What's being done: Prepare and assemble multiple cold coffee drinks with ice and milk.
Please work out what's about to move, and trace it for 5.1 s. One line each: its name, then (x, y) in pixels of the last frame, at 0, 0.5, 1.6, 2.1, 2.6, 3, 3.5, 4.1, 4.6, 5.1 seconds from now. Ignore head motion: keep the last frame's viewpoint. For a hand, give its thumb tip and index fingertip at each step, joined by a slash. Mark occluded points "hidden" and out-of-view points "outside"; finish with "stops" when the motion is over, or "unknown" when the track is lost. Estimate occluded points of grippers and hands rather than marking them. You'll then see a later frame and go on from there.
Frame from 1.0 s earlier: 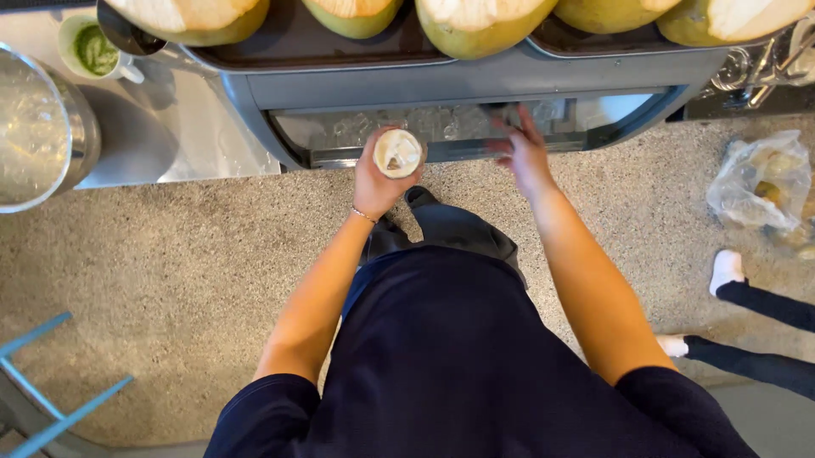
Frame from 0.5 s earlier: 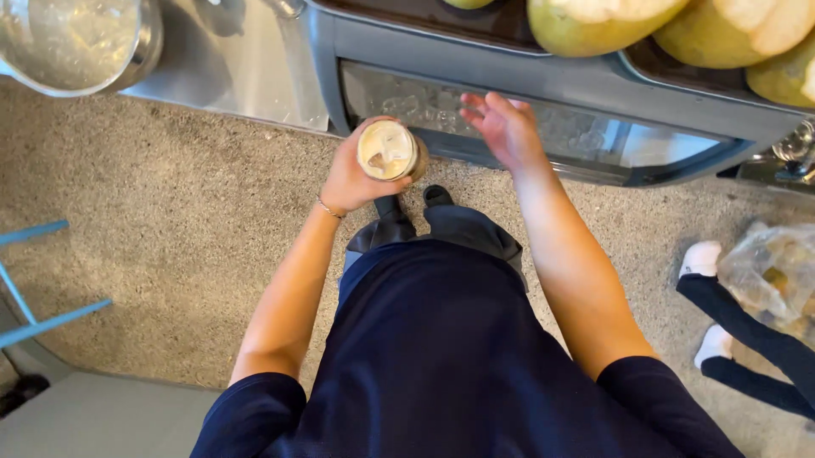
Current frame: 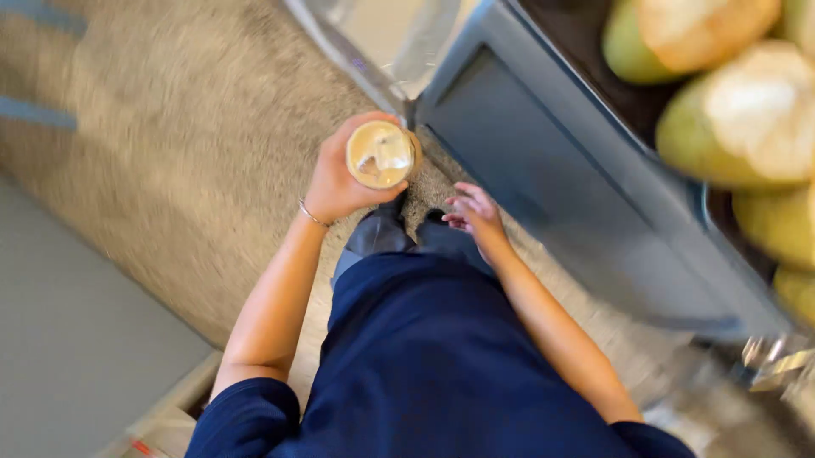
clear cup of iced milk coffee: (382, 155) (259, 318) outside outside outside outside outside hidden hidden hidden
left hand: (403, 188)/(390, 127) (296, 309)/(241, 293) outside outside outside outside outside outside/(167, 449) (170, 205)/(181, 188) outside
right hand: (464, 201)/(460, 188) (325, 300)/(288, 261) outside outside outside outside outside (279, 430)/(273, 414) (349, 217)/(346, 206) outside

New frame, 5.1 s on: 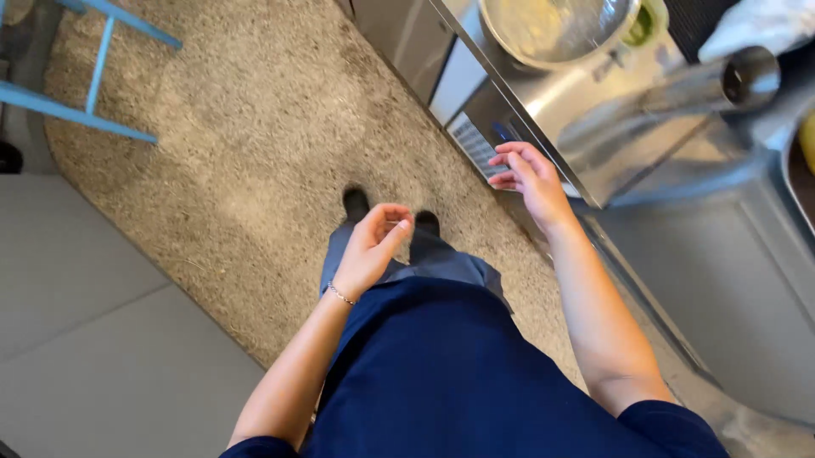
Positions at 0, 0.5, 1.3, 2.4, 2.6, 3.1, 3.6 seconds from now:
left hand: (411, 226)/(413, 214) (449, 183)/(452, 172) (764, 419)/(764, 408) outside outside outside outside
right hand: (516, 156)/(504, 152) (505, 188)/(496, 184) outside outside outside outside outside

